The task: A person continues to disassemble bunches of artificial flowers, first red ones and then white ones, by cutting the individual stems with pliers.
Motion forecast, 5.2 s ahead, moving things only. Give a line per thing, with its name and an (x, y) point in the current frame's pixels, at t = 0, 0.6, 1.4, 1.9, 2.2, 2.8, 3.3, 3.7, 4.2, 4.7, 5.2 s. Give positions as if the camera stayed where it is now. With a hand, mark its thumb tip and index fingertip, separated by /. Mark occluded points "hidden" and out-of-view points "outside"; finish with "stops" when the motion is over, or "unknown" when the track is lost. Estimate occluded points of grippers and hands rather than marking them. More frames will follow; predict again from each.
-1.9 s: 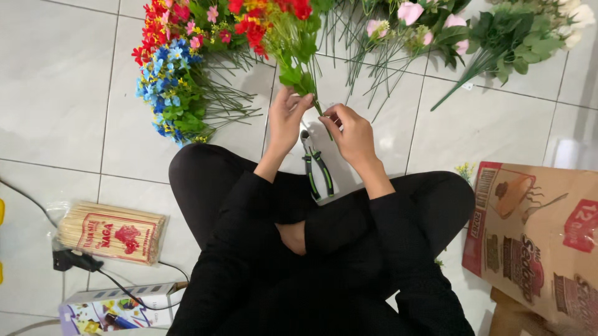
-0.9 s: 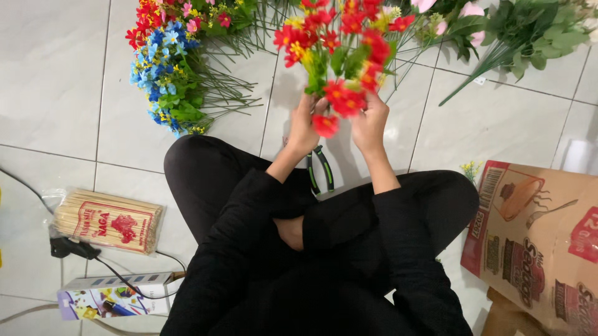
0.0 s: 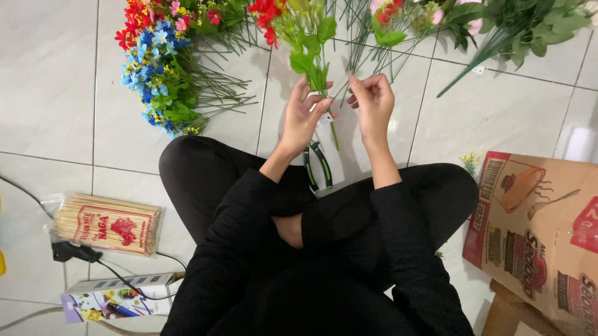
red artificial flower bunch: (306, 39) (342, 57) (299, 40) (335, 49) (337, 50) (297, 43) (287, 49) (230, 45) (286, 28) (277, 21) (285, 26)
green artificial leaf piece: hidden hidden hidden hidden hidden (385, 69) (403, 71) (439, 59) (402, 57) (394, 103) (396, 110)
red blossom sprig: hidden hidden hidden hidden hidden (424, 56) (437, 63) (450, 73) (464, 76) stops
yellow and red bud sprig: hidden hidden hidden hidden hidden (416, 43) (435, 44) (453, 74) (457, 69) stops
left hand: (330, 106)/(315, 78) (339, 116)/(334, 99) (318, 98)/(315, 84) (334, 111)/(327, 95) (336, 114)/(325, 99) (328, 103)/(315, 89) (329, 105)/(317, 99) (298, 89)/(291, 86) (316, 96)/(303, 88) (311, 95)/(300, 87) (311, 96)/(299, 96)
right hand: (355, 83)/(361, 91) (358, 83)/(363, 76) (359, 79)/(357, 91) (345, 95)/(344, 88) (339, 95)/(341, 90) (371, 82)/(364, 80) (388, 80)/(384, 76) (421, 66)/(413, 68) (389, 72)/(385, 67) (407, 114)/(402, 111) (504, 95)/(514, 92)

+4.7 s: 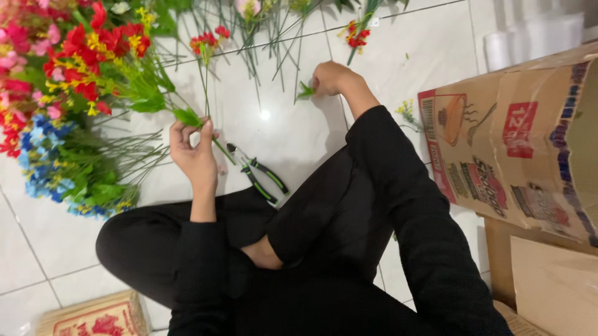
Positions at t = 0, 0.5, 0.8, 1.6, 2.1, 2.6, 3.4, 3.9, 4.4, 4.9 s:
red artificial flower bunch: (131, 77) (146, 76) (147, 76) (147, 75) (144, 78) (140, 78) (150, 96) (166, 99) (185, 92) (208, 91)
green artificial leaf piece: (306, 91) (310, 98) (310, 98) (310, 98) (310, 98) (310, 98) (310, 97) (310, 97) (273, 56) (262, 69)
red blossom sprig: (358, 37) (358, 37) (358, 37) (358, 37) (359, 35) (361, 22) (290, 133) (284, 134) stops
yellow and red bud sprig: (350, 34) (350, 34) (350, 34) (350, 34) (348, 31) (350, 18) (283, 136) stops
left hand: (208, 129)/(193, 127) (212, 127)/(199, 134) (214, 127)/(202, 128) (214, 124)/(202, 126) (214, 125)/(198, 125) (212, 126)/(196, 123) (200, 127)/(189, 122) (207, 126)/(192, 121) (207, 140)/(192, 133) (213, 152)/(199, 142)
right hand: (319, 99)/(315, 97) (399, 42)/(406, 35) (399, 54)/(402, 51) (354, 11)/(372, 22) (369, 24)/(373, 30) (371, 7)/(366, 7) (284, 130)/(286, 128) (319, 112)/(315, 97) (274, 68)/(288, 62) (266, 83)/(280, 86)

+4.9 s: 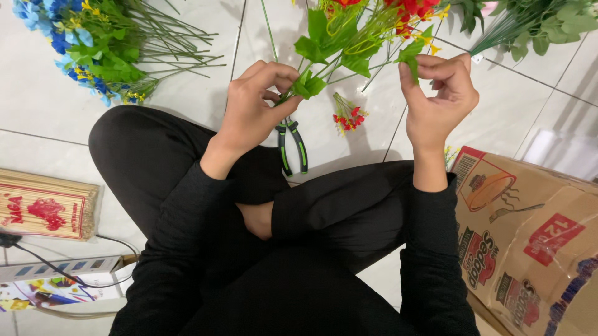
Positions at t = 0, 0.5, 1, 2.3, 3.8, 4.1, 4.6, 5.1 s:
red artificial flower bunch: (344, 37) (343, 40) (343, 42) (342, 46) (323, 43) (295, 44) (286, 39) (280, 40)
green artificial leaf piece: (413, 51) (411, 54) (411, 56) (407, 85) (361, 88) (338, 49) (325, 34) (317, 32)
red blossom sprig: (352, 118) (352, 118) (352, 118) (352, 118) (352, 118) (352, 118) (336, 118) (356, 107)
yellow and red bud sprig: (342, 118) (342, 118) (342, 118) (342, 118) (342, 118) (342, 118) (326, 117) (322, 120)
left hand: (299, 104)/(298, 86) (299, 104)/(298, 86) (298, 105)/(298, 87) (302, 105)/(301, 89) (317, 110)/(306, 93) (304, 95)/(297, 75) (291, 86)/(286, 63) (286, 82)/(278, 61)
right hand: (405, 68)/(421, 83) (402, 67)/(416, 85) (403, 69)/(414, 85) (410, 94)/(409, 92) (369, 97)/(372, 69) (359, 91)/(359, 93) (334, 103)/(334, 104) (357, 87)/(357, 79)

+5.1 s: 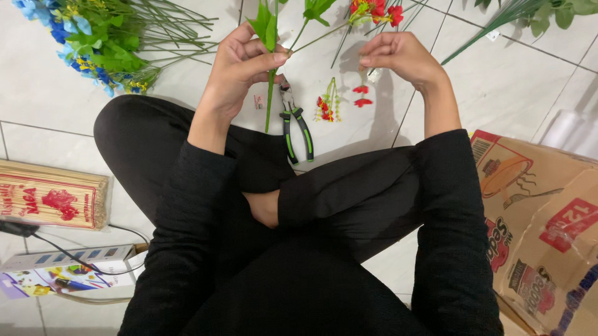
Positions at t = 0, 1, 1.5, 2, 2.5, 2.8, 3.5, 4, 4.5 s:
red artificial flower bunch: (278, 19) (309, 25) (316, 27) (313, 28) (313, 30) stops
green artificial leaf piece: (318, 8) (358, 44) (363, 52) (361, 52) (360, 51) (360, 51) (361, 53) (360, 56) (360, 59)
red blossom sprig: (362, 90) (468, 7) (454, 14) (453, 13) (454, 14) (450, 14) (447, 16) (436, 18) (403, 29)
left hand: (286, 63)/(277, 41) (313, 84)/(305, 65) (314, 87)/(301, 65) (314, 87)/(300, 65) (314, 86)/(300, 65) (314, 87)/(299, 64) (314, 88)/(299, 64) (313, 88)/(299, 66) (316, 89)/(304, 72)
right hand: (363, 68)/(362, 60) (427, 30)/(429, 22) (406, 28)/(409, 26) (408, 28)/(412, 29) (409, 27)/(414, 31) (405, 29)/(412, 32) (401, 32)/(411, 39) (388, 39)/(390, 44) (353, 61)/(364, 73)

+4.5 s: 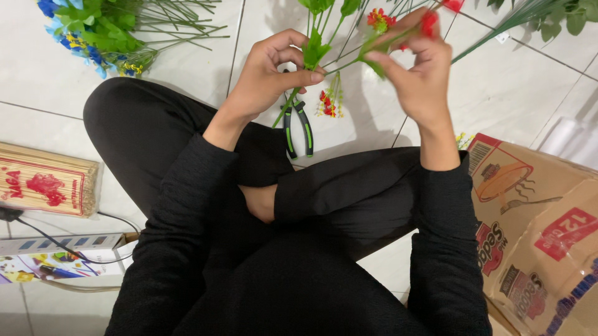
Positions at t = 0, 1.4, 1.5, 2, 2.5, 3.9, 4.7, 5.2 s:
red artificial flower bunch: (322, 23) (295, 26) (295, 26) (295, 24) (293, 25) (301, 19) (313, 18) (330, 27)
green artificial leaf piece: (372, 54) (347, 17) (348, 17) (347, 17) (346, 17) (350, 17) (358, 28) (372, 48)
yellow and red bud sprig: (329, 100) (330, 61) (330, 65) (328, 74) (345, 76) (343, 77) (431, 16) (492, 21)
left hand: (324, 83)/(312, 64) (307, 59)/(290, 36) (306, 59)/(289, 36) (307, 57)/(289, 34) (306, 56)/(289, 36) (312, 60)/(297, 39) (317, 67)/(299, 42) (328, 80)/(313, 57)
right hand: (364, 56)/(375, 69) (348, 86)/(356, 82) (351, 88)/(351, 79) (361, 85)/(359, 84) (381, 76)/(361, 79) (375, 83)/(372, 81) (398, 59)/(404, 40) (452, 38)/(470, 23)

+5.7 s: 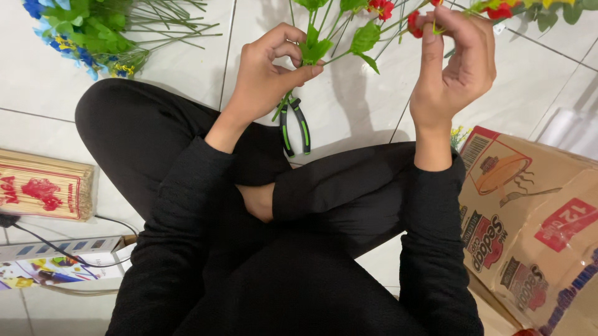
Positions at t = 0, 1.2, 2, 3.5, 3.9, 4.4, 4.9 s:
red blossom sprig: (415, 23) (410, 57) (419, 38) (411, 30) (412, 27) (405, 44) (405, 46)
yellow and red bud sprig: (491, 9) (468, 8) (437, 9) (484, 23) (442, 38) (457, 31) (459, 28)
right hand: (436, 32)/(439, 18) (426, 24)/(435, 12) (386, 42)/(408, 13) (432, 32)/outside (420, 20)/(436, 17) (415, 31)/(425, 21) (420, 24)/(427, 18)

